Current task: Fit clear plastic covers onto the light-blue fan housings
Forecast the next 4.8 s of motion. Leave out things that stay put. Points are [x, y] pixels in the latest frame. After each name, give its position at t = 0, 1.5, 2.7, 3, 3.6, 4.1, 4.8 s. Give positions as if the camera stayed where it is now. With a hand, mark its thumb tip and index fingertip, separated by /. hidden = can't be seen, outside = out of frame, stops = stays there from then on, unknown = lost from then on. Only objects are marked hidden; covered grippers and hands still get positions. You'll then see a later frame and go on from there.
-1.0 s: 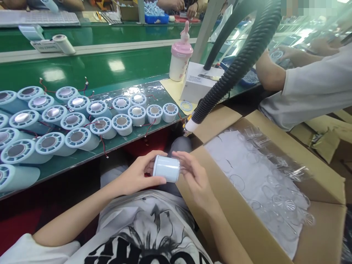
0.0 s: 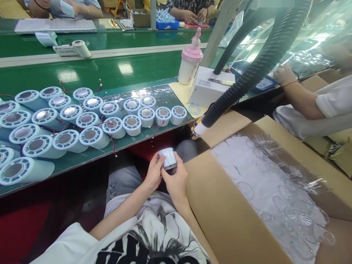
light-blue fan housing: [168, 158] [188, 147] [186, 158] [185, 163] [186, 144] [185, 142] [182, 146]
clear plastic cover: [169, 162] [192, 149] [190, 160] [190, 165] [190, 148] [190, 147] [187, 151]
left hand: [166, 152]/[167, 150] [179, 155]/[188, 135] [171, 170]/[191, 144] [169, 174]/[191, 145] [175, 151]/[189, 134] [176, 149]/[192, 131] [174, 153]/[189, 135]
right hand: [164, 165]/[175, 151] [184, 158]/[194, 137] [188, 169]/[200, 158] [188, 171]/[201, 164] [186, 154]/[197, 149] [182, 152]/[196, 149] [181, 159]/[194, 151]

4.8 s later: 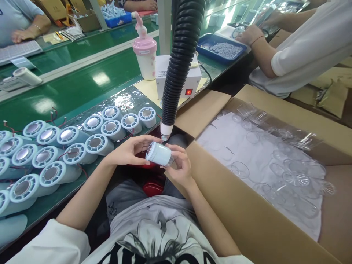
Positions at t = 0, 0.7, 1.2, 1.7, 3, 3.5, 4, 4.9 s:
light-blue fan housing: [158, 153] [179, 173] [163, 180] [152, 181] [123, 187] [117, 198] [115, 202] [119, 204]
clear plastic cover: [166, 157] outside hidden hidden hidden hidden hidden hidden
clear plastic cover: hidden hidden hidden [239, 178] [132, 186] [125, 196] [121, 200] [125, 202]
left hand: [150, 165]/[161, 140] [172, 161]/[177, 164] [163, 163]/[166, 172] [157, 162]/[162, 168] [140, 194]/[145, 164] [137, 209]/[140, 169] [136, 215]/[141, 173] [135, 217]/[139, 179]
right hand: [164, 166]/[172, 155] outside [240, 171]/[233, 171] [247, 165]/[232, 177] [154, 191]/[147, 176] [151, 201]/[147, 176] [145, 195]/[149, 177] [148, 167]/[145, 202]

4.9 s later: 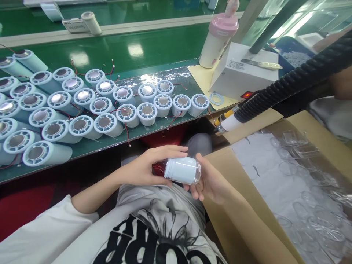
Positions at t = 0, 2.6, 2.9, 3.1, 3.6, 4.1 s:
light-blue fan housing: [181, 170] [91, 20] stops
light-blue fan housing: [199, 105] [198, 103] [174, 150] [166, 175] [176, 160] [178, 158]
clear plastic cover: [186, 171] [93, 25] stops
clear plastic cover: hidden [249, 167] [200, 162] [189, 153] [184, 162] [186, 159]
left hand: [172, 187]/[189, 156] [199, 113]/[205, 99] [183, 131]/[182, 144] [178, 164]/[176, 167] [179, 178]/[185, 151] [178, 172]/[183, 147]
right hand: [191, 149]/[181, 178] [260, 157]/[239, 160] [192, 169]/[187, 156] [186, 163]/[178, 152] [188, 162]/[192, 172] [188, 172]/[186, 161]

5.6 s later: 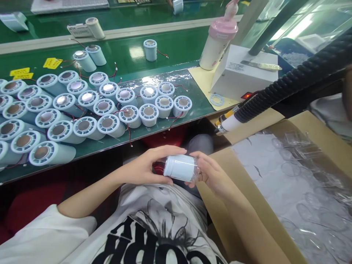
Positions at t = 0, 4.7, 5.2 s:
light-blue fan housing: [180, 168] [181, 39] [181, 39]
light-blue fan housing: [166, 90] [168, 59] [168, 160]
clear plastic cover: [186, 169] [181, 42] [181, 42]
left hand: [171, 187]/[186, 152] [167, 54]/[163, 58] [171, 128]/[178, 158]

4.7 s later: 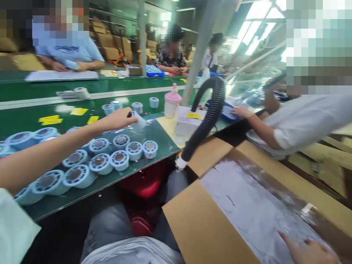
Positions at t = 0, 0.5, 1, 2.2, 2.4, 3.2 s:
light-blue fan housing: [137, 120] [133, 209] [137, 211] [137, 210] [136, 211] [135, 213]
clear plastic cover: hidden [161, 218] [151, 210] [142, 210] [140, 212] [139, 213]
left hand: [136, 118]/[135, 119] [139, 174]/[146, 205] [153, 214]/[154, 204] [145, 233]/[157, 191] [144, 237]/[157, 193] [142, 240]/[156, 195]

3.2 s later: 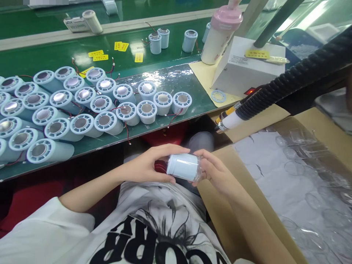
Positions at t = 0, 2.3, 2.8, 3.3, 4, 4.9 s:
light-blue fan housing: [183, 166] hidden [151, 35] stops
light-blue fan housing: [181, 103] [181, 103] [181, 103] [182, 102] [178, 156] [182, 164]
clear plastic cover: [188, 168] hidden [151, 38] stops
right hand: [198, 157]/[192, 160] [318, 181]/[323, 182] unknown

